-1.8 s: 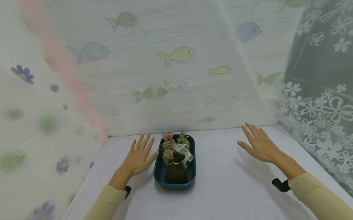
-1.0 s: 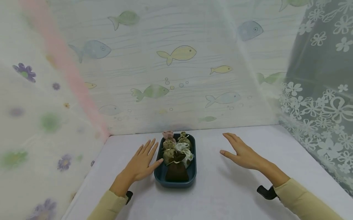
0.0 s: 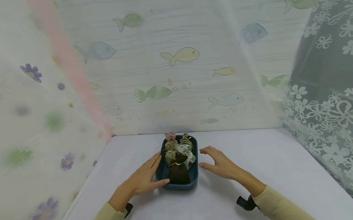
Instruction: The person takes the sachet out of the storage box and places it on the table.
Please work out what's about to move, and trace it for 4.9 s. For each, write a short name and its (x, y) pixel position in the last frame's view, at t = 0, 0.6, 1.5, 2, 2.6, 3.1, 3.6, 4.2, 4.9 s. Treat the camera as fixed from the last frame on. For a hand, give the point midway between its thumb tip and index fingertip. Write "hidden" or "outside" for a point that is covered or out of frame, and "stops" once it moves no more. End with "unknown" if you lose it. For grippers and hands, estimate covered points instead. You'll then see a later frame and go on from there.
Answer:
dark brown sachet: (179, 171) (179, 171) (175, 171) (173, 171) (174, 171) (180, 166) (201, 148) (229, 137) (235, 137)
right hand: (197, 157) (187, 164) (176, 167) (174, 169) (176, 166) (182, 158) (205, 143) (233, 132) (238, 134)

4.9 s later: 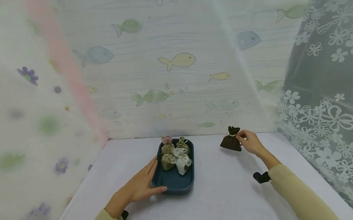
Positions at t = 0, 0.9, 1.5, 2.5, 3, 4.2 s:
right hand: (234, 137) (235, 141) (235, 143) (212, 149) (201, 151) (183, 154)

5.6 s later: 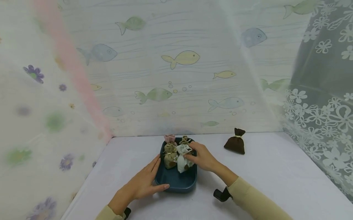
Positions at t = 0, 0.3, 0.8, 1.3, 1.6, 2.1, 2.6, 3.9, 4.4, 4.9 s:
white sachet: (184, 158) (188, 153) (203, 145) (212, 139) (214, 138) (214, 140) (214, 140) (211, 135) stops
right hand: (184, 155) (189, 149) (201, 141) (210, 135) (213, 134) (215, 136) (214, 137) (208, 142) (194, 144) (187, 144)

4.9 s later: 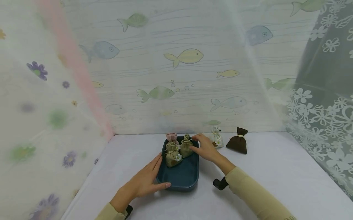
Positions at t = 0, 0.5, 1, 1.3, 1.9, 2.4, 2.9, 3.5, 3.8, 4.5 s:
olive burlap sachet: (186, 147) (186, 147) (186, 148) (186, 146) (199, 141) (213, 143) (217, 146) (218, 149) (218, 149) (216, 152)
right hand: (189, 143) (186, 143) (186, 144) (187, 142) (199, 137) (213, 138) (218, 142) (218, 145) (218, 145) (222, 148)

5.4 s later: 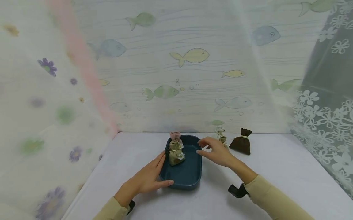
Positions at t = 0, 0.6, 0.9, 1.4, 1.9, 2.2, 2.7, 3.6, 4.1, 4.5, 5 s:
tan sachet with white flower: (176, 154) (176, 154) (176, 154) (177, 154) (206, 155) (225, 157) (240, 154) (243, 153) stops
right hand: (196, 148) (177, 146) (173, 151) (176, 152) (204, 151) (222, 153) (236, 150) (239, 148) (239, 147) (244, 145) (242, 142)

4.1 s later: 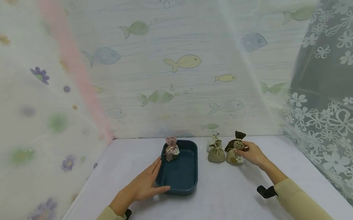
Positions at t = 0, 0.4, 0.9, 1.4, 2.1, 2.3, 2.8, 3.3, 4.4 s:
right hand: (234, 149) (238, 147) (236, 145) (227, 146) (197, 144) (187, 141) (173, 142) (171, 146) (169, 143)

